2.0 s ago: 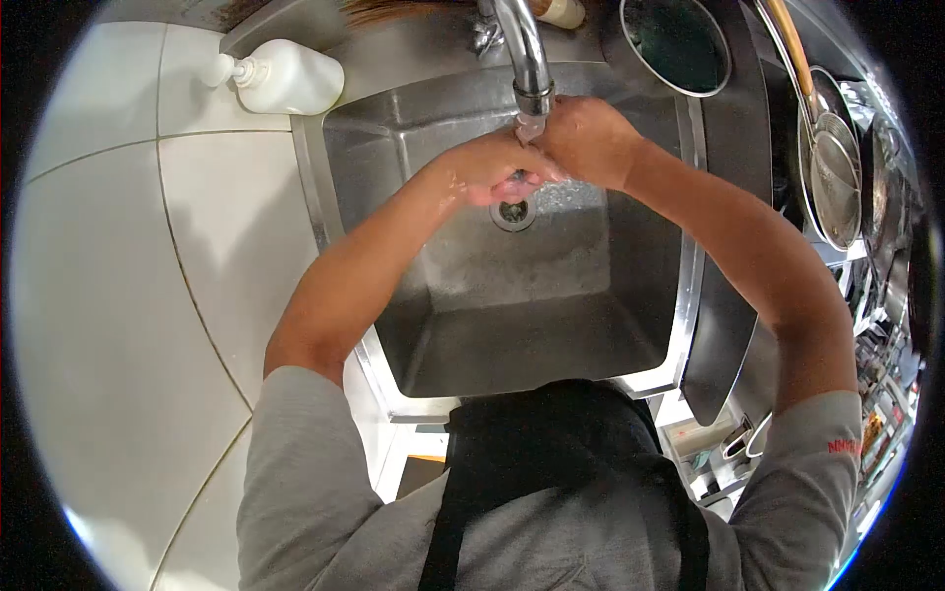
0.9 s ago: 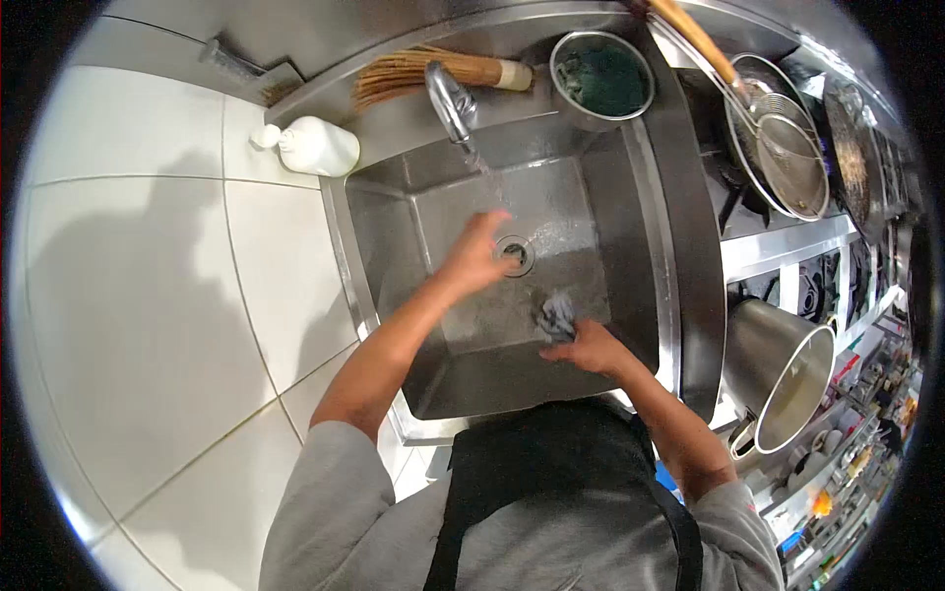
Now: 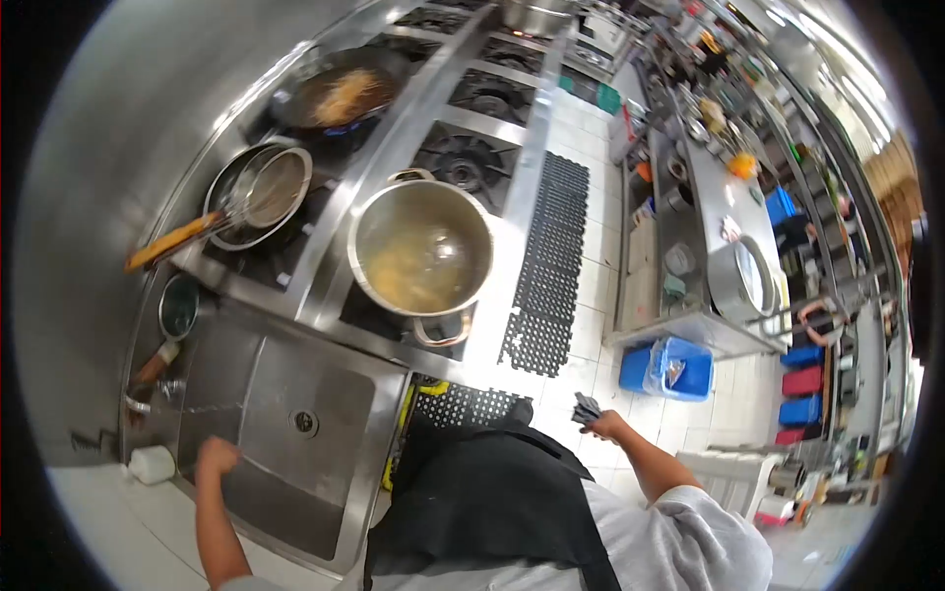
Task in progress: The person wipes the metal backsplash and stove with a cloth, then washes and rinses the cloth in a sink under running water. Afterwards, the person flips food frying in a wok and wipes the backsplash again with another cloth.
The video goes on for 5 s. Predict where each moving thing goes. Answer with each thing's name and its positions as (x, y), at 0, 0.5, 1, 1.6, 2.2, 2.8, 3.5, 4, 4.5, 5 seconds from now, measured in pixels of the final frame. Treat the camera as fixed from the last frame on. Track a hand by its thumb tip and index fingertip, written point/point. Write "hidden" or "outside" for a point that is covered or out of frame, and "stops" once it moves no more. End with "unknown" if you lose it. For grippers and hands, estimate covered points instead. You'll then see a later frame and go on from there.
gray cleaning cloth: (586, 409) (638, 411) (660, 313) (642, 190) (627, 105) (588, 74) (549, 24) (542, 8) (507, 17) outside
left hand: (234, 455)/(231, 455) (495, 443)/(492, 435) (594, 358)/(588, 351) (607, 203)/(601, 206) (635, 117)/(631, 121) (591, 76)/(575, 76) (559, 37)/(537, 35) (547, 7)/(536, 7) (516, 35)/(511, 46) (533, 95)/(541, 104)
right hand: (581, 432)/(591, 430) (632, 419)/(634, 423) (670, 318)/(665, 308) (650, 180)/(652, 189) (640, 84)/(628, 88) (591, 66)/(588, 68) (558, 14)/(551, 12) (507, 33)/(500, 42) (501, 9)/(491, 16) outside

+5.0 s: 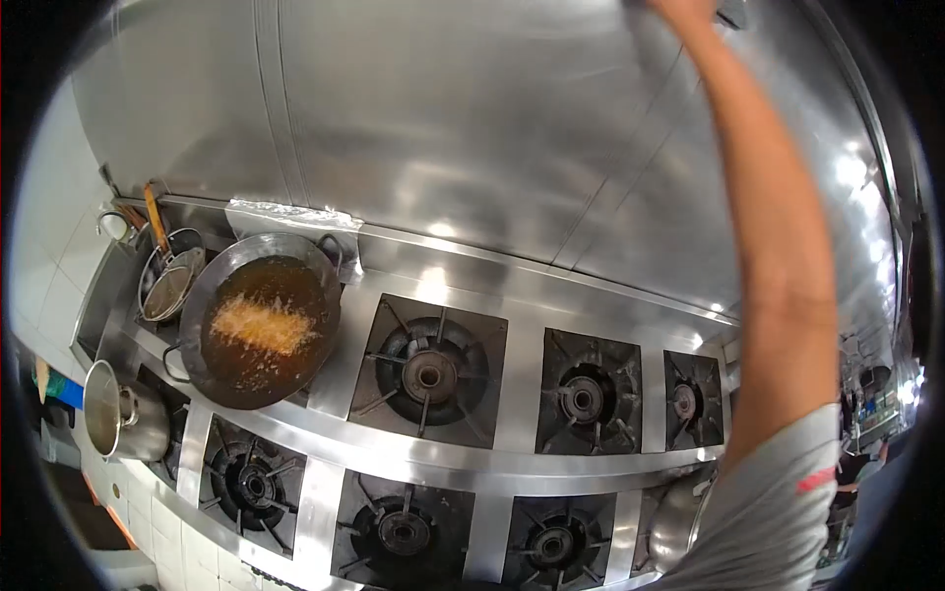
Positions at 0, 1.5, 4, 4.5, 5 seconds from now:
gray cleaning cloth: (727, 12) outside (720, 174) (727, 255) (800, 160)
left hand: (316, 586)/outside (322, 519)/(337, 528) (524, 484)/(544, 444) (520, 482)/(539, 446) (529, 481)/(545, 439)
right hand: outside outside (740, 106)/(773, 93) (723, 224)/(745, 240) (812, 130)/(825, 161)

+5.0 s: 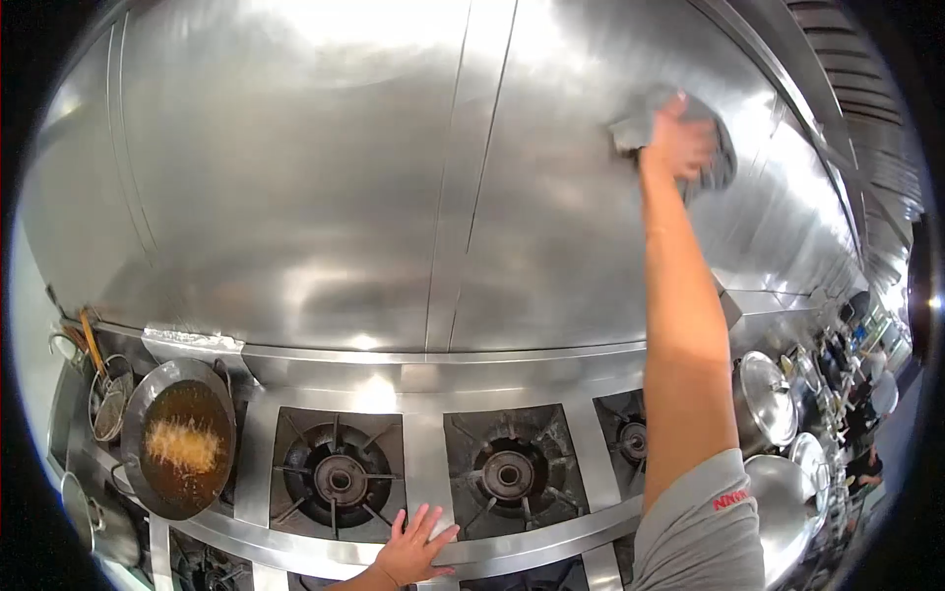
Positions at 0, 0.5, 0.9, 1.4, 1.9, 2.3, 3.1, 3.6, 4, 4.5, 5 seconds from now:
gray cleaning cloth: (678, 139) (707, 106) (599, 191) (733, 254) (630, 219) (579, 302) (611, 375) (614, 380) (670, 398) (614, 379) (610, 484)
right hand: (680, 96)/(711, 126) (670, 52)/(701, 33) (571, 179)/(594, 125) (737, 235)/(753, 243) (613, 188)/(635, 152) (567, 301)/(588, 282) (612, 346)/(615, 372) (606, 388)/(615, 383) (671, 407)/(673, 408) (609, 380)/(616, 386) (589, 504)/(594, 502)

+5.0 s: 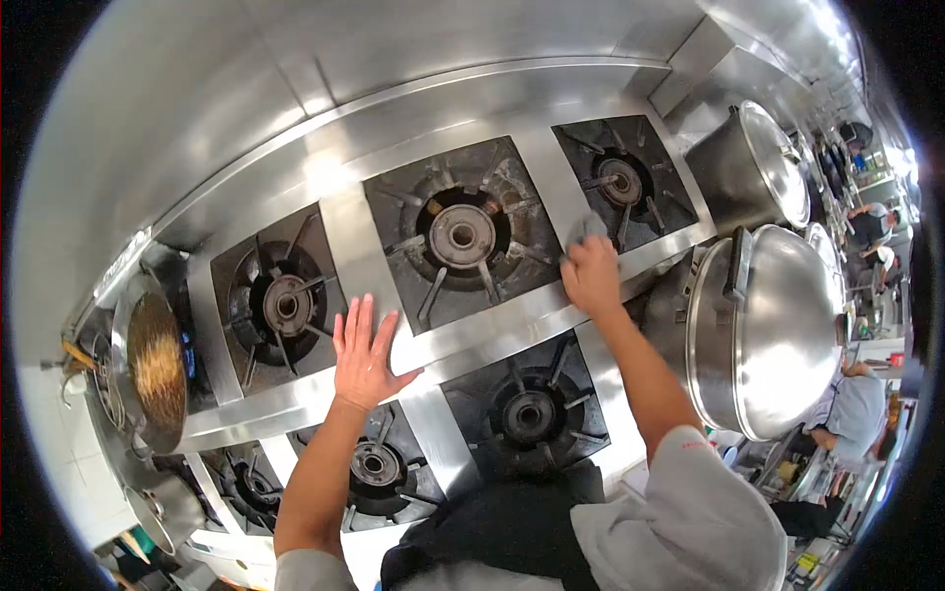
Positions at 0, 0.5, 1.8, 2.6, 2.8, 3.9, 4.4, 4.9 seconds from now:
gray cleaning cloth: (589, 235) (415, 348) (338, 177) (293, 384) (255, 399) (208, 251) (264, 391) (334, 115)
left hand: (413, 373)/(393, 311) (403, 403)/(370, 350) (352, 584)/(355, 581) (410, 590)/(414, 588) outside/(395, 587) outside (393, 580)/(398, 577) (436, 590)/(443, 585)
right hand: (566, 265)/(572, 261) (428, 366)/(433, 361) (311, 199)/(313, 190) (302, 423)/(294, 417) (269, 424)/(249, 418) (205, 256)/(208, 249) (290, 420)/(272, 418) (316, 126)/(335, 99)

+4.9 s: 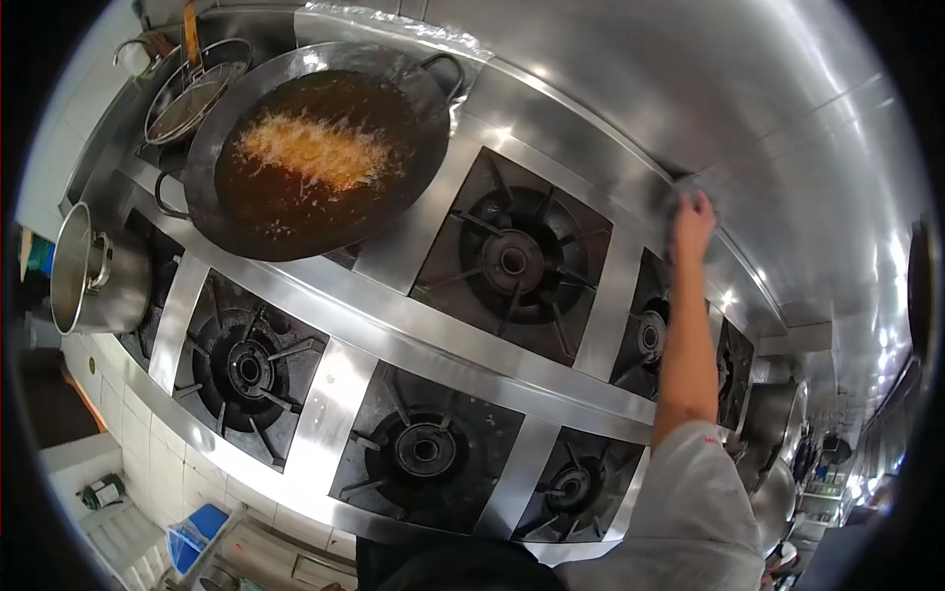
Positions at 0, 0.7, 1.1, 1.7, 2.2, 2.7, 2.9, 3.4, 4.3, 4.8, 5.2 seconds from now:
gray cleaning cloth: (690, 201) (636, 229) (599, 355) (658, 419) (611, 406) (287, 299) (297, 351) (323, 480) (298, 392) (542, 413) (493, 545)
left hand: (336, 588)/(340, 585) outside (310, 568)/(309, 564) outside/(295, 589) outside outside/(261, 587) (249, 587)/(254, 583) (226, 560)/(230, 557) (244, 566)/(247, 561) (247, 567)/(244, 559) (245, 547)/(246, 540)
right hand: (680, 194)/(694, 190) (652, 227)/(650, 219) (596, 365)/(602, 365) (638, 432)/(655, 414) (658, 389)/(634, 387) (299, 286)/(297, 279) (315, 359)/(319, 333) (293, 503)/(292, 490) (287, 422)/(282, 406) (542, 420)/(547, 421) (491, 555)/(495, 556)

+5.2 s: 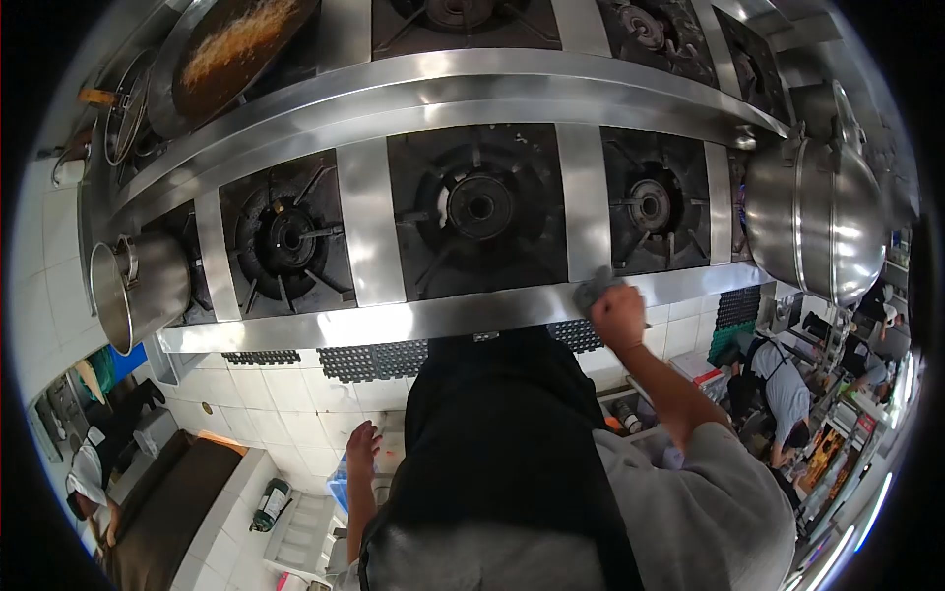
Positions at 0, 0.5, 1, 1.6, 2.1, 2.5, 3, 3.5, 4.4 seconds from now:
gray cleaning cloth: (598, 291) (477, 311) (600, 246) (665, 129) (712, 265) (463, 319) (398, 318) (400, 310) (400, 310)
left hand: (369, 429)/(370, 423) (362, 430)/(363, 425) (373, 396)/(373, 391) (395, 421)/(390, 417) (412, 410)/(410, 407) (401, 387)/(400, 381) (404, 350)/(370, 300) (367, 461)/(355, 435) unknown
right hand: (600, 303)/(605, 304) (487, 334)/(497, 331) (593, 285)/(602, 255) (682, 133)/(683, 136) (709, 277)/(718, 270) (479, 328)/(484, 318) (408, 315)/(409, 290) (473, 394)/(475, 370) (539, 389)/(537, 375)

